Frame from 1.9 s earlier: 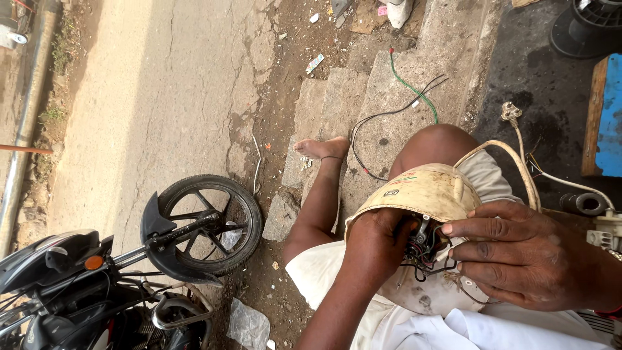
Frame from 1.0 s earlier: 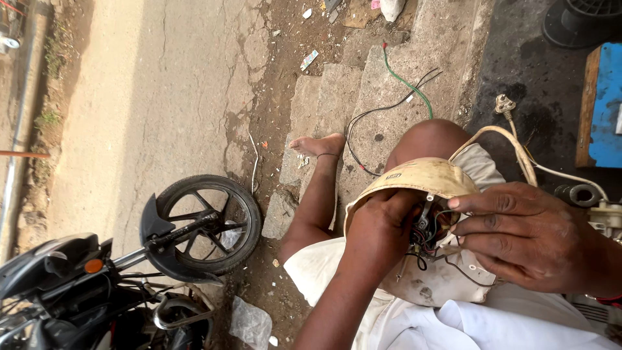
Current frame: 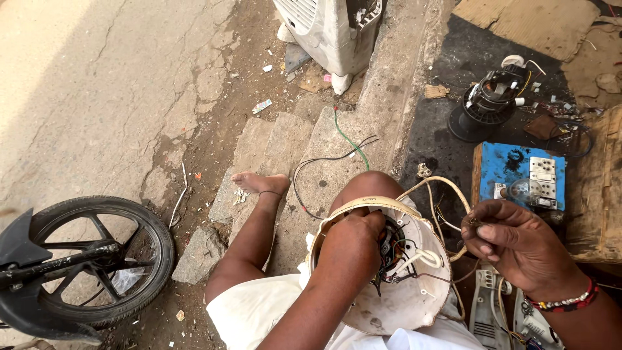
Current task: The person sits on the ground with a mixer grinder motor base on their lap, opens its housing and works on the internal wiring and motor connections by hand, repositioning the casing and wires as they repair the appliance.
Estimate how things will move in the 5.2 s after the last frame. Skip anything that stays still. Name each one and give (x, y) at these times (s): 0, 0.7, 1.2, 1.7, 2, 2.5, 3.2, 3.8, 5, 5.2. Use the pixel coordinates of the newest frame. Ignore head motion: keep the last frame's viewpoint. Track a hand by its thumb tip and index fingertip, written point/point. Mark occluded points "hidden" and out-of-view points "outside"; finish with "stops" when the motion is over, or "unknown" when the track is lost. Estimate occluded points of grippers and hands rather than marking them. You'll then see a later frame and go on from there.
left hand: (370, 242)/(377, 230) (373, 248)/(376, 238) (372, 250)/(374, 240) (380, 241)/(382, 232) (375, 235)/(380, 226) (378, 234)/(381, 222) (377, 225)/(383, 206) (373, 223)/(378, 212) stops
right hand: (489, 230)/(477, 217) (455, 259)/(444, 250) (427, 269)/(416, 256) (415, 253)/(409, 236) (412, 244)/(399, 232) (410, 233)/(391, 222) (401, 224)/(389, 212) (398, 220)/(386, 209) (396, 215)/(377, 202) (392, 213)/(383, 205)

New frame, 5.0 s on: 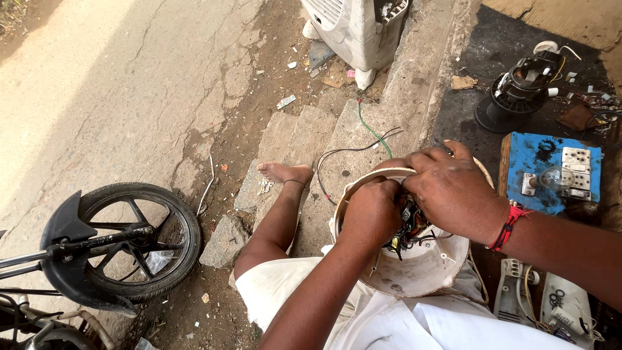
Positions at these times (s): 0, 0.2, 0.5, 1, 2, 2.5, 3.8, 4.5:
left hand: (395, 201)/(398, 195) (396, 199)/(398, 194) (398, 201)/(400, 195) (403, 200)/(401, 197) (394, 208)/(397, 204) (391, 216)/(393, 208) (394, 210)/(393, 203) (394, 202)/(393, 200)
right hand: (419, 194)/(400, 182) (415, 191)/(407, 184) (415, 197)/(408, 183) (415, 203)/(409, 194) (420, 209)/(411, 200) (417, 216)/(409, 208) (410, 212)/(403, 201) (412, 208)/(404, 196)

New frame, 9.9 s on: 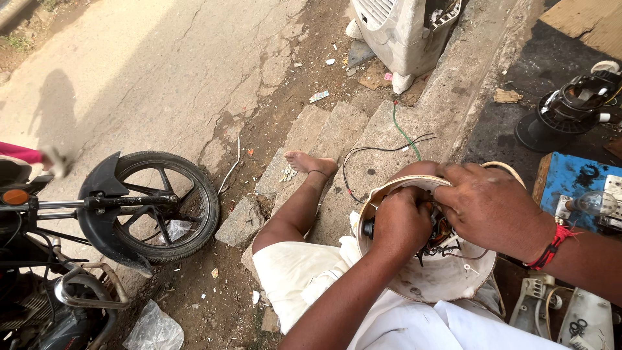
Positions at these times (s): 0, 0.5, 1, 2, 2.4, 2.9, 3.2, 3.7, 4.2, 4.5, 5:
cream mixer grinder motor base with wiring: (427, 239) (425, 239) (425, 239) (423, 239) (423, 238) (422, 238) (420, 236) (425, 229) (431, 216) stops
left hand: (424, 204)/(424, 199) (422, 204)/(423, 199) (422, 204)/(424, 196) (421, 197)/(420, 194) (420, 196)/(419, 193) (417, 196)/(416, 196) (415, 194)/(413, 195) (419, 191)/(417, 192) (427, 180)/(420, 179) stops
right hand: (443, 211)/(440, 200) (443, 210)/(438, 202) (446, 208)/(439, 202) (444, 208)/(435, 200) (441, 207)/(435, 200) (439, 208)/(431, 198) (439, 207)/(431, 199) (439, 199)/(434, 193) (440, 187)/(445, 183) stops

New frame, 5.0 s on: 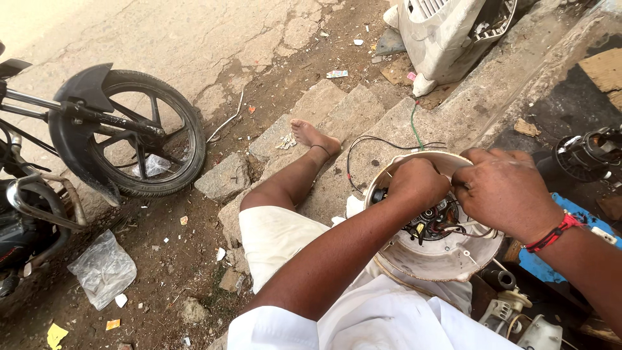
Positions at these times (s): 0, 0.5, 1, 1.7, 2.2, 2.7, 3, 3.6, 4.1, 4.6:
cream mixer grinder motor base with wiring: (434, 219) (434, 218) (434, 217) (436, 218) (436, 218) (438, 219) (435, 226) (430, 229) (428, 232) (428, 234)
left hand: (440, 183)/(434, 181) (438, 190)/(436, 185) (438, 188)/(437, 184) (440, 189)/(437, 185) (441, 190)/(438, 184) (443, 187)/(439, 184) (439, 189)/(435, 188) (434, 194)/(430, 192) (431, 196)/(427, 196) (430, 198)/(427, 198)
right hand: (459, 190)/(462, 188) (460, 190)/(461, 185) (460, 188)/(462, 186) (461, 189)/(459, 184) (460, 192)/(457, 184) (457, 194)/(455, 184) (455, 201)/(454, 191) stops

